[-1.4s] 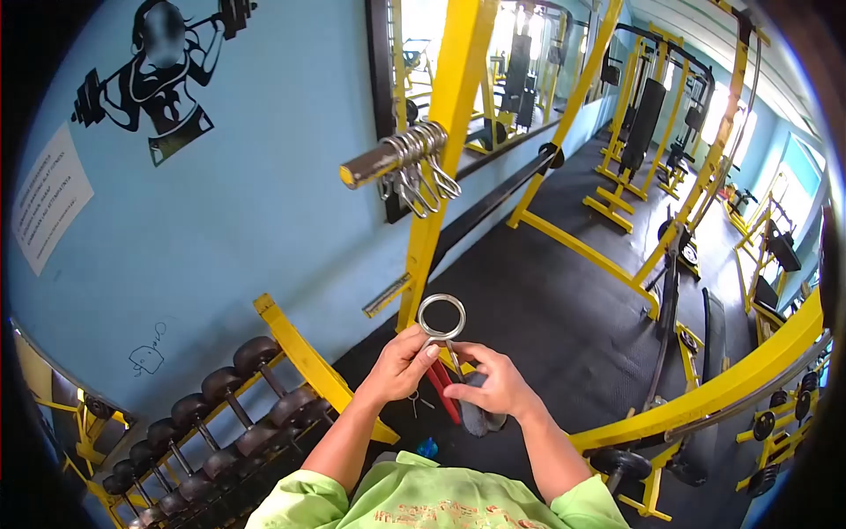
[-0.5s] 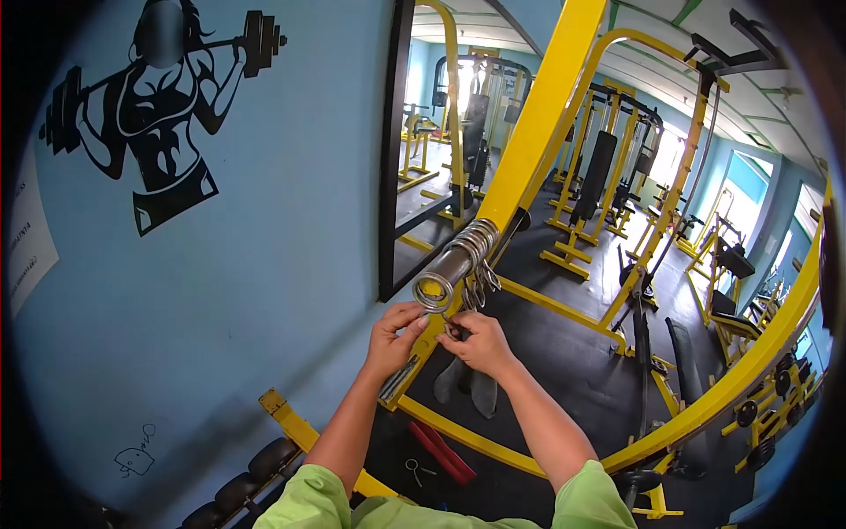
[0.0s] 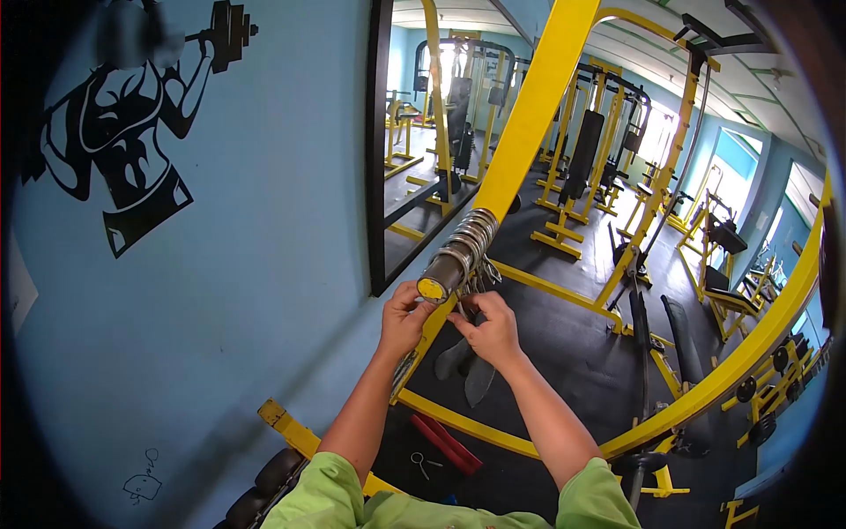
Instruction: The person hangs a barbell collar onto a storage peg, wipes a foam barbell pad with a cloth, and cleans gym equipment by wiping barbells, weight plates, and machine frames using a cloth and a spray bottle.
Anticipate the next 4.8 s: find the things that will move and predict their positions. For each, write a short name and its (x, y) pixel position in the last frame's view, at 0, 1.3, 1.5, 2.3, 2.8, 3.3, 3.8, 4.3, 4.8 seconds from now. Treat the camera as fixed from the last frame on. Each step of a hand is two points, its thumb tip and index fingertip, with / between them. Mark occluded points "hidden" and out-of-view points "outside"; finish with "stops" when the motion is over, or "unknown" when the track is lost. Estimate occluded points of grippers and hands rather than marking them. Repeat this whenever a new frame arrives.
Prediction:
metal spring barbell collar: (422, 462) (422, 462) (422, 462) (422, 462) (423, 461) (490, 440) (579, 409) (592, 406) (629, 404)
blue and gray cloth: (467, 369) (524, 441) (538, 461) (508, 501) (483, 502) (533, 473) (614, 433) (610, 446) (640, 435)
left hand: (435, 302)/(435, 291) (522, 435)/(525, 426) (562, 487)/(570, 472) (462, 479)/(456, 485) (426, 470)/(423, 475) (489, 457)/(486, 461) (584, 428)/(563, 408) (600, 409)/(591, 410) (637, 410)/(625, 417)
right hand: (451, 320)/(463, 303) (535, 451)/(546, 442) (527, 464)/(534, 459) (512, 495)/(503, 496) (481, 505)/(483, 499) (524, 471)/(529, 470) (594, 435)/(601, 430) (598, 441)/(593, 438) (622, 438)/(625, 431)

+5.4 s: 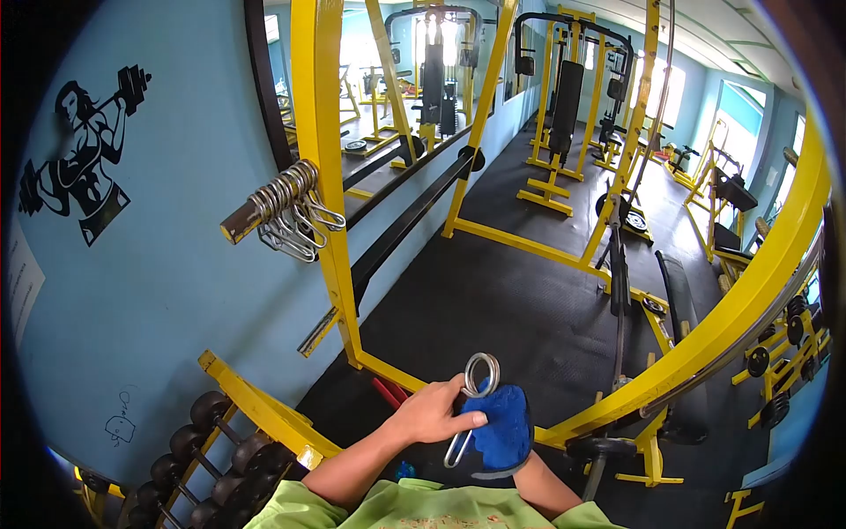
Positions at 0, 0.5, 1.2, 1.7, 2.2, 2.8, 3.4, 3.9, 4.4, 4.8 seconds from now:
metal spring barbell collar: (476, 391) (461, 426) (459, 414) (447, 423) (462, 402) (456, 405) (467, 413) (466, 416) (468, 440) (474, 452)
blue and gray cloth: (500, 427) (516, 435) (483, 439) (458, 461) (464, 455) (456, 451) (471, 402) (476, 412) (473, 462) (469, 479)
left hand: (487, 421)/(468, 389) (479, 438)/(462, 416) (436, 438)/(452, 405) (432, 386)/(429, 392) (448, 392)/(437, 397) (441, 398)/(428, 402) (463, 414)/(447, 415) (469, 419)/(451, 415) (473, 452)/(459, 441) (478, 468)/(467, 454)
right hand: (461, 424)/(466, 419) (494, 427)/(499, 416) (478, 419)/(481, 410) (436, 449)/(441, 436) (436, 445)/(437, 431) (450, 431)/(452, 425) (471, 397)/(474, 400) (473, 409)/(476, 413) (469, 449)/(469, 445) (460, 453)/(454, 442)

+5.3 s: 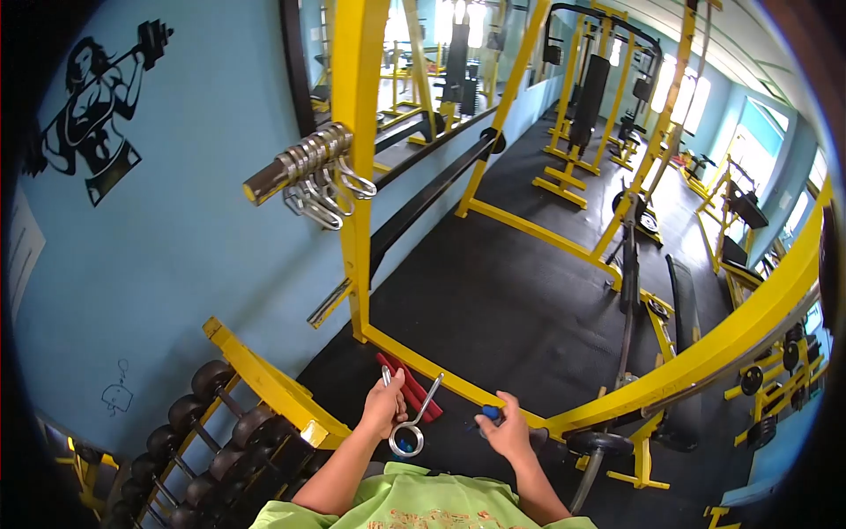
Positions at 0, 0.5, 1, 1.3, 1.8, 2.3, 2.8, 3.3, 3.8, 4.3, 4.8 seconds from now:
metal spring barbell collar: (410, 422) (339, 398) (249, 264) (254, 215) (262, 196) (277, 191) stops
blue and gray cloth: (492, 417) (363, 385) (280, 333) (302, 304) (293, 285) (305, 317) (342, 322) (410, 361) (445, 404) (441, 451) (431, 469)
left hand: (400, 371)/(397, 386) (322, 354)/(337, 368) (248, 285)/(261, 257) (264, 244)/(262, 218) (276, 216)/(272, 194) (296, 206)/(281, 186) (333, 341)/(341, 307) (389, 364)/(389, 364) (457, 432)/(457, 419) (422, 421)/(416, 424) (421, 404)/(417, 405)
right hand: (478, 419)/(499, 396) (364, 398)/(356, 368) (265, 299)/(289, 285) (277, 260)/(288, 250) (281, 232)/(290, 222) (302, 274)/(324, 263) (336, 322)/(331, 300) (432, 373)/(449, 344) (451, 426)/(449, 420) (437, 452)/(440, 452) (428, 464)/(424, 467)

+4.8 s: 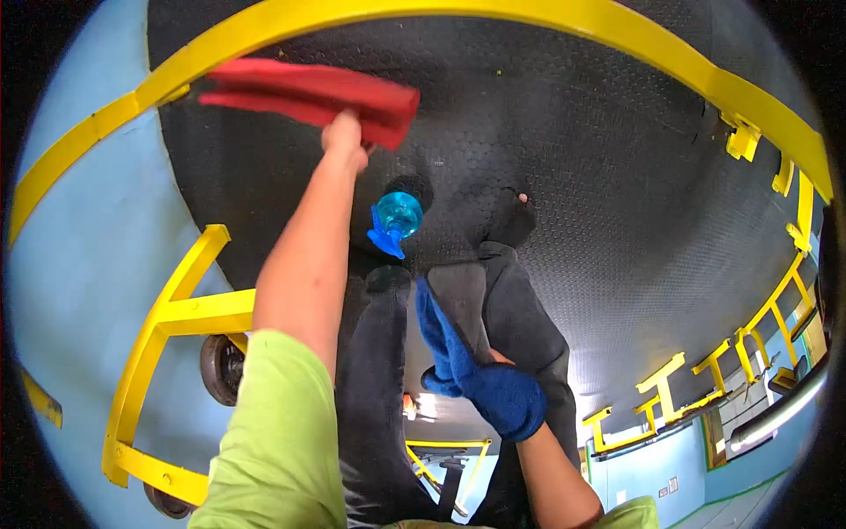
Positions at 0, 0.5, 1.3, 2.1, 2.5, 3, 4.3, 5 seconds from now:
blue and gray cloth: (476, 370) outside hidden hidden hidden hidden hidden hidden
red foam barbell pad: (315, 99) outside hidden hidden hidden hidden hidden hidden
left hand: (355, 104)/(352, 106) outside unknown
right hand: (460, 375)/(456, 354) outside unknown

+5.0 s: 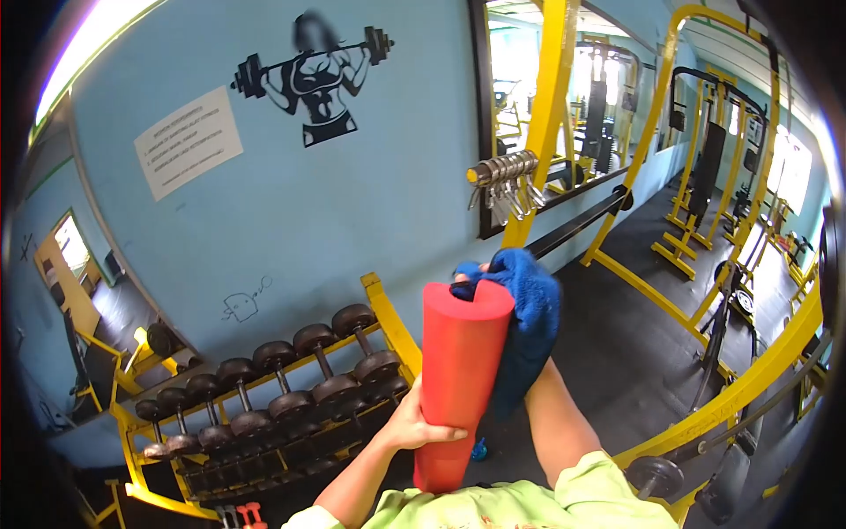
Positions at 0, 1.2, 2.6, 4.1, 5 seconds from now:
blue and gray cloth: (525, 315) (486, 408) (473, 480) (493, 449) (486, 455)
red foam barbell pad: (457, 377) (390, 436) (459, 398) (407, 352) (479, 401)
left hand: (463, 434)/(453, 372) (410, 453)/(406, 422) (424, 450)/(473, 397) (399, 373)/(411, 346) (465, 444)/(466, 398)
right hand: (493, 329)/(480, 280) (490, 379)/(496, 383) (482, 467)/(470, 457) (489, 440)/(516, 424) (487, 441)/(524, 389)

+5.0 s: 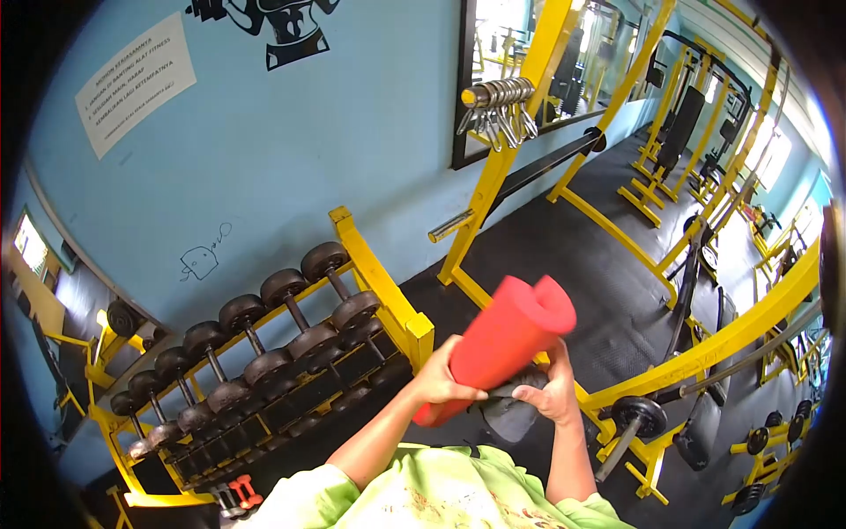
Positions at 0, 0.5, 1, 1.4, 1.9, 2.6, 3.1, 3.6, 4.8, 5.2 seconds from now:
blue and gray cloth: (512, 407) (528, 334) (544, 248) (490, 283) (462, 285) (460, 291) (462, 285) (459, 283) (449, 304) (445, 309)
red foam barbell pad: (496, 346) (523, 297) (527, 227) (472, 256) (449, 274) (451, 272) (451, 272) (447, 270) (415, 304) (414, 302)
left hand: (484, 396)/(478, 344) (506, 346)/(487, 292) (511, 277)/(481, 254) (474, 251)/(453, 260) (463, 273)/(449, 281) (457, 306)/(450, 312) (459, 311)/(453, 315) (458, 312)/(453, 318) (453, 345)/(449, 349) (452, 343)/(448, 346)
right hand: (512, 392)/(543, 331) (532, 309)/(538, 281) (532, 241)/(535, 221) (475, 275)/(473, 257) (453, 268)/(465, 258) (453, 274)/(475, 265) (454, 269)/(474, 258) (452, 267)/(458, 255) (445, 283)/(447, 284) (443, 294)/(446, 293)

